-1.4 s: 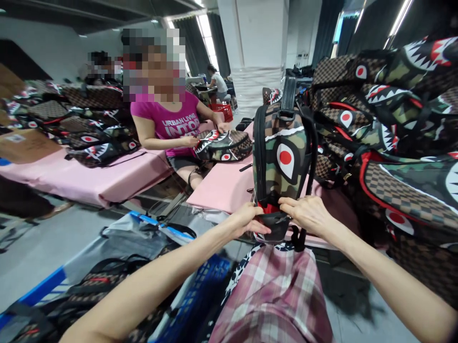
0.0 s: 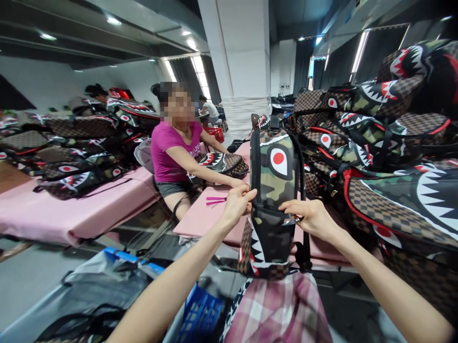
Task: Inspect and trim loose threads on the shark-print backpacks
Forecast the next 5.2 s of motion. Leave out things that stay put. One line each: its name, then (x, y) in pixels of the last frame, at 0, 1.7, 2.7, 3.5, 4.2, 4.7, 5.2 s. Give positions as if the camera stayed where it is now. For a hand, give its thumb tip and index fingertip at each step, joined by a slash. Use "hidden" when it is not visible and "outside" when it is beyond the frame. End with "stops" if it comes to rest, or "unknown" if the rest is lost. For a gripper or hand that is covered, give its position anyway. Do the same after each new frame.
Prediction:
shark-print checkered camo backpack: (276, 202) (252, 229) (274, 222) (295, 230) (272, 252) (281, 262) (291, 263)
small black thread snips: (292, 220) (279, 193) (287, 232) (399, 204) (437, 235) (364, 268) (406, 261)
right hand: (291, 215)/(283, 219) (254, 197)/(265, 205) (258, 230)/(259, 234) (371, 204)/(377, 208) (388, 222)/(394, 212) (349, 253)/(336, 241) (393, 245)/(390, 251)

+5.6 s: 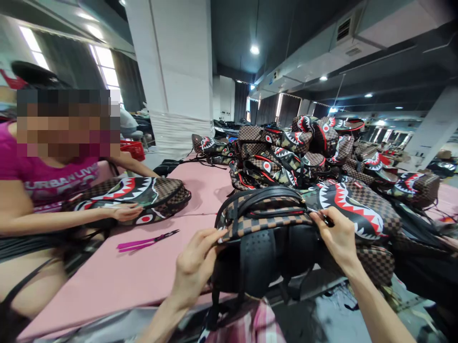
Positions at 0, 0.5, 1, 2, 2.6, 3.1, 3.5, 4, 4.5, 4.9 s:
shark-print checkered camo backpack: (266, 246) (265, 254) (266, 263) (273, 287) (265, 281) (261, 286) (266, 281) (260, 273) (263, 252) (258, 246)
small black thread snips: (325, 219) (310, 237) (304, 230) (269, 223) (276, 202) (273, 203) (273, 203) (271, 186) (300, 210) (295, 206)
left hand: (213, 247)/(226, 238) (296, 249)/(290, 234) (260, 275)/(259, 242) (269, 293)/(252, 247) (230, 247)/(237, 234) (259, 219)/(240, 232) (250, 207)/(240, 219) (281, 247)/(273, 251) (286, 195)/(267, 209) (221, 232)/(222, 251)
right hand: (314, 216)/(318, 221) (306, 228)/(301, 233) (295, 229)/(286, 224) (265, 237)/(259, 233) (265, 215)/(263, 219) (263, 216)/(271, 218) (261, 215)/(267, 218) (265, 197)/(267, 205) (285, 219)/(276, 214) (282, 216)/(273, 213)

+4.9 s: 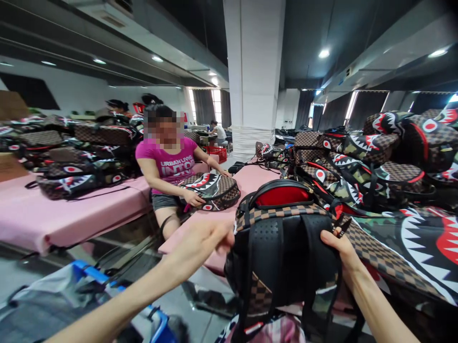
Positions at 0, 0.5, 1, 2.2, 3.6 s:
shark-print checkered camo backpack: (285, 257) (287, 253) (271, 291) (267, 293) (268, 287)
small black thread snips: (341, 228) (354, 239) hidden (304, 315) (318, 252)
left hand: (246, 225)/(246, 244) (290, 253)/(291, 243) (275, 195)/(283, 199) (242, 307)/(254, 320) (263, 219)/(264, 217)
right hand: (319, 233)/(311, 227) (325, 240)/(324, 236) unknown

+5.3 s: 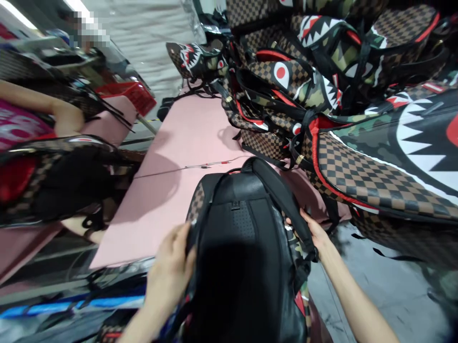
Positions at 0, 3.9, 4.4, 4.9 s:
shark-print checkered camo backpack: (245, 259) (234, 237) (236, 246) (240, 255)
small black thread snips: hidden (284, 197) (286, 196) (313, 228)

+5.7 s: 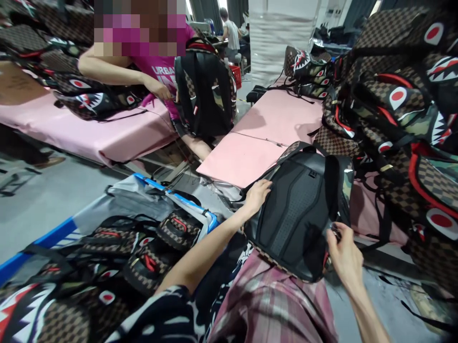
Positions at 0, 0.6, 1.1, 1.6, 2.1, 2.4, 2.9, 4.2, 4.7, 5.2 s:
small black thread snips: (335, 232) (277, 185) (291, 186) (306, 216) (275, 185) (277, 185) hidden hidden (320, 243) (322, 246)
left hand: (266, 192)/(271, 188) (270, 182)/(272, 185) (248, 186)/(245, 188) (270, 185)/(272, 183) (267, 183)/(269, 186) (263, 182)/(265, 184) (254, 206)/(251, 207) (264, 218)/(256, 222) (281, 224)/(274, 230) (276, 226)/(271, 229)
right hand: (330, 232)/(336, 225) (279, 185)/(281, 187) (291, 189)/(293, 186) (304, 215)/(305, 214) (278, 186)/(280, 186) (280, 184)/(281, 185) (330, 268)/(327, 267) (361, 259)/(362, 275) (339, 253)/(330, 248) (343, 257)/(335, 250)

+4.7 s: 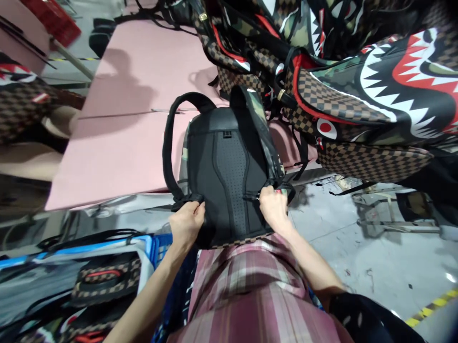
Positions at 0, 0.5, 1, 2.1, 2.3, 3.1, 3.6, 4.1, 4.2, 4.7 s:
shark-print checkered camo backpack: (229, 173) (227, 175) (237, 174) (244, 179) (244, 180) (242, 177) stops
small black thread snips: (253, 197) (254, 199) (276, 247) (248, 251) (236, 243) (216, 234) (216, 234) (225, 238) (221, 238) (214, 235)
left hand: (204, 205)/(200, 215) (200, 210)/(199, 215) (201, 218)/(204, 222) (213, 240)/(213, 245) (200, 237)/(198, 243) (204, 225)/(199, 232) (208, 225)/(203, 233) (188, 237)/(182, 246) (193, 232)/(188, 240) (197, 229)/(193, 237)
right hand: (269, 196)/(263, 196) (273, 198)/(267, 195) (269, 244)/(269, 228) (244, 253)/(246, 233) (236, 246)/(238, 237) (221, 241)/(223, 242) (220, 239)/(222, 242) (229, 238)/(228, 235) (225, 239)/(225, 237) (219, 241)/(222, 241)

